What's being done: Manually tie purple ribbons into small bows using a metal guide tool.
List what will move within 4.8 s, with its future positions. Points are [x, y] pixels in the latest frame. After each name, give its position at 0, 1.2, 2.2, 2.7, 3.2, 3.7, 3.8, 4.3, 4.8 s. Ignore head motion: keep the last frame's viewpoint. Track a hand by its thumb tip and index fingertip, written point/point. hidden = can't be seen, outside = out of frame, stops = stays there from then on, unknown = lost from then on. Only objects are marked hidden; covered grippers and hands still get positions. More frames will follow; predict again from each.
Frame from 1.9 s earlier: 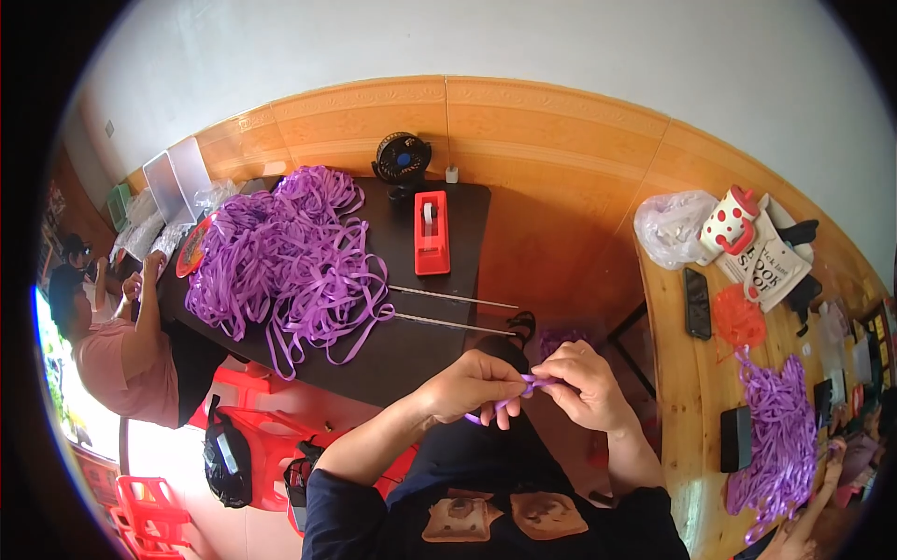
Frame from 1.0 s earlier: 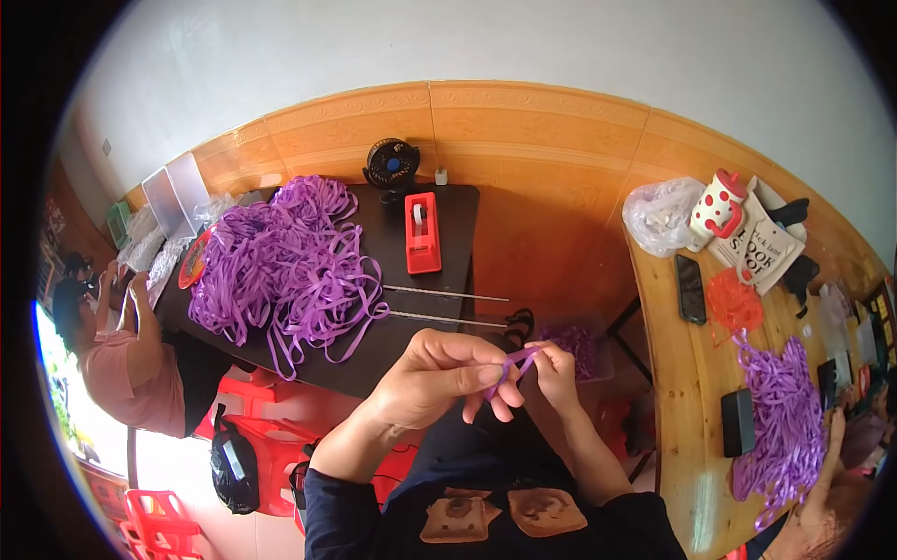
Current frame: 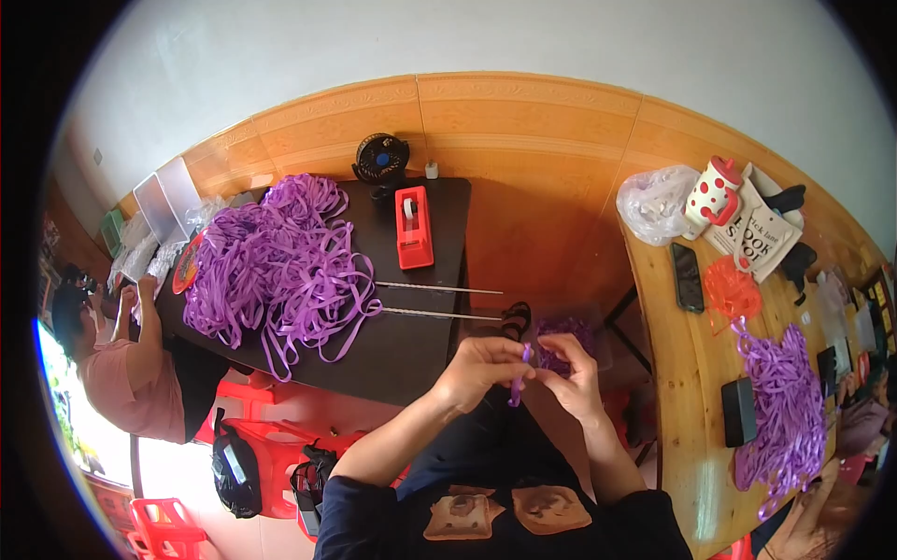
purple ribbon: [521, 372] [494, 309] [488, 363] [484, 371] stops
left hand: [525, 366]/[529, 355] [496, 332]/[499, 322] [488, 408]/[492, 409] [481, 425]/[481, 427] [480, 420]/[479, 409] [480, 415]/[480, 409] [480, 416]/[480, 411] [480, 419]/[479, 416] [478, 418]/[477, 418]
right hand: [538, 373]/[543, 344] [500, 286]/[492, 280] [483, 381]/[482, 377] [477, 446]/[476, 443] [473, 457]/[469, 454] [472, 460]/[469, 457] [471, 460]/[468, 457] [491, 437]/[491, 434] [490, 364]/[480, 354]

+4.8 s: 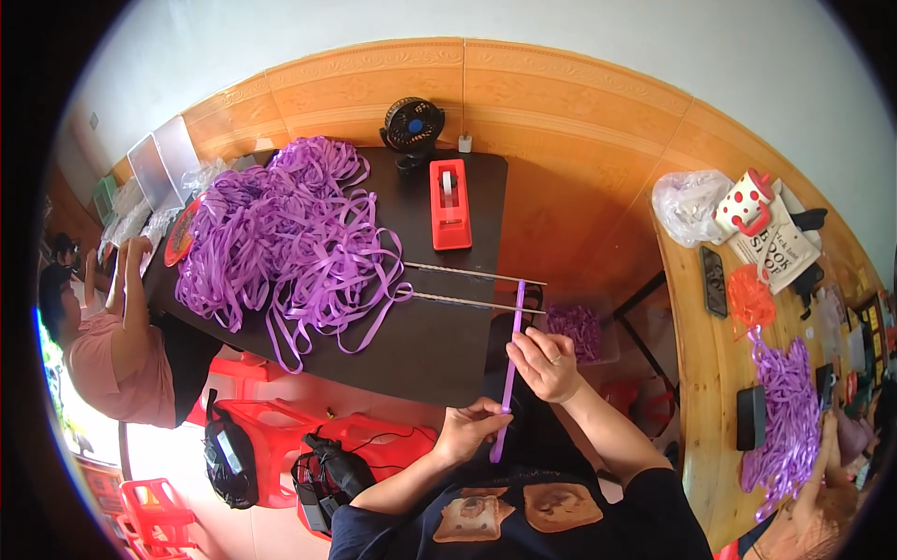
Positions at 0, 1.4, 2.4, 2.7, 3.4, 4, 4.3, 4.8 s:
purple ribbon: [512, 367] [524, 271] [515, 320] [517, 326] [517, 332] [524, 290] [523, 286] [515, 308]
left hand: [507, 417]/[506, 417] [522, 322]/[524, 312] [515, 359]/[524, 359] [511, 379]/[522, 381] [511, 404]/[522, 407] [524, 362]/[523, 347] [522, 320]/[518, 305] [513, 303]/[520, 294]
right hand: [522, 360]/[514, 350] [519, 253]/[517, 260] [547, 359]/[545, 360] [525, 364]/[521, 354] [517, 379]/[512, 370] [536, 269]/[536, 272] [518, 266]/[524, 269] [521, 308]/[513, 298]

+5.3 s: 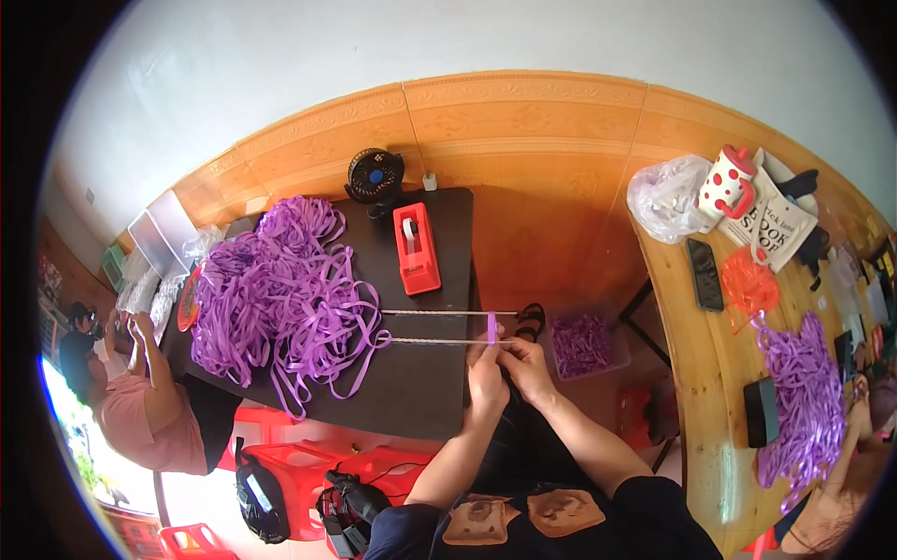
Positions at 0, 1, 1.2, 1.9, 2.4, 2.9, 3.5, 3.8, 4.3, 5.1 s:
piece of clear tape: hidden hidden hidden hidden [434, 256] [467, 272] [502, 324] [505, 327] hidden hidden
left hand: [494, 342]/[498, 331] [454, 327]/[503, 341] [453, 328]/[505, 341] [465, 322]/[518, 338] [475, 330]/[513, 326] [468, 328]/[517, 338] [463, 334]/[510, 341] stops
right hand: [496, 353]/[491, 347] [527, 348]/[525, 347] [507, 308]/[505, 306] [423, 241]/[425, 248] [437, 278]/[442, 286] [466, 283]/[471, 284] [505, 325]/[511, 332] [508, 330]/[515, 333] [495, 333]/[512, 333] [513, 337]/[517, 340]

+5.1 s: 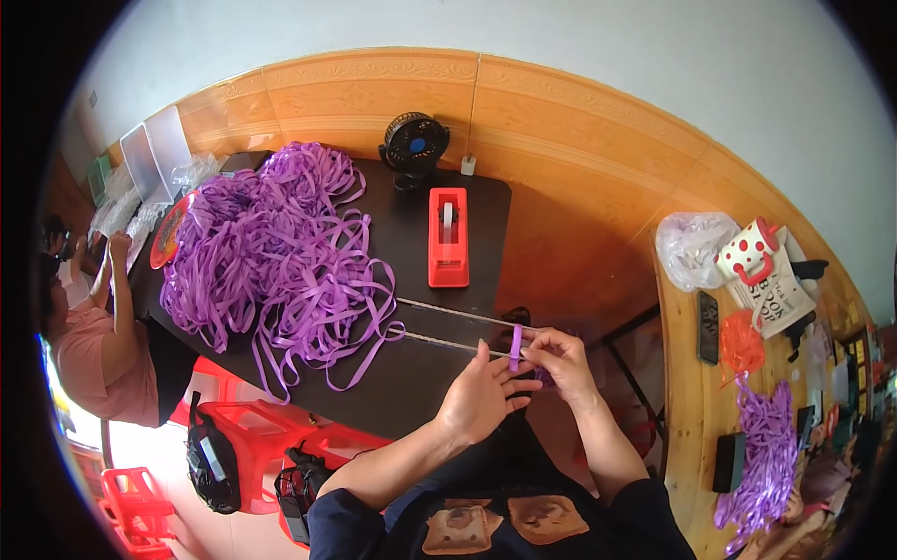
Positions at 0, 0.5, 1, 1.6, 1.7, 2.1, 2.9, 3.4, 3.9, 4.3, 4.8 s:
purple ribbon: [516, 347] [514, 347] [514, 348] [515, 348] [515, 348] [516, 348] [513, 348] [510, 353] [512, 348] [506, 346] [556, 360]
left hand: [480, 344]/[526, 357] [479, 346]/[525, 358] [480, 346]/[528, 359] [482, 344]/[528, 357] [482, 344]/[527, 357] [483, 344]/[528, 357] [477, 343]/[526, 358] [476, 344]/[523, 360] [475, 343]/[524, 359] [476, 343]/[523, 360] [514, 408]/[560, 409]
right hand: [529, 352]/[532, 356] [539, 347]/[526, 345] [510, 346]/[503, 344] [531, 338]/[525, 312] [526, 338]/[526, 307] [518, 341]/[527, 300] [545, 320]/[507, 303] [515, 329]/[506, 306] [526, 343]/[505, 305] [521, 334]/[503, 310] [565, 333]/[555, 313]

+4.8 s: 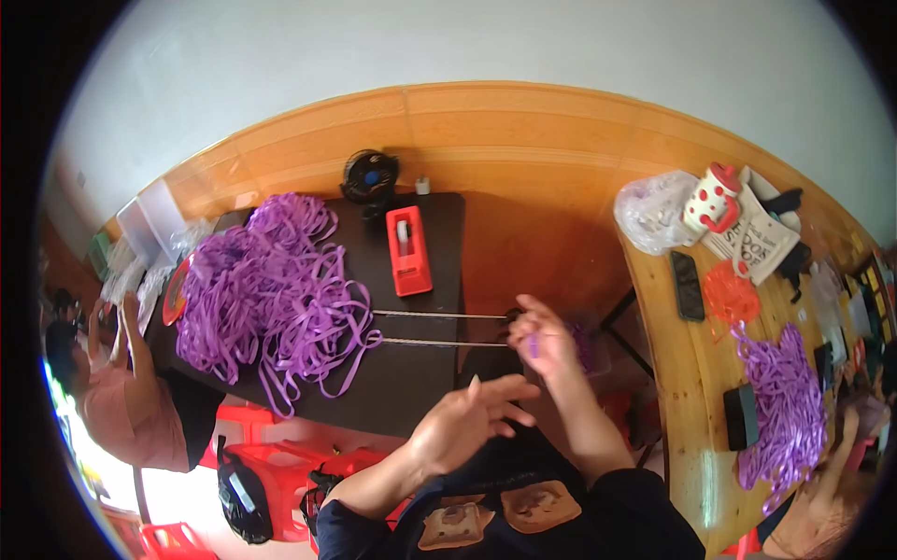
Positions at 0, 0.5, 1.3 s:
left hand: [469, 381]/[523, 382] outside outside
right hand: [537, 317]/[525, 300] [572, 333]/[575, 324] [372, 403]/[367, 385]

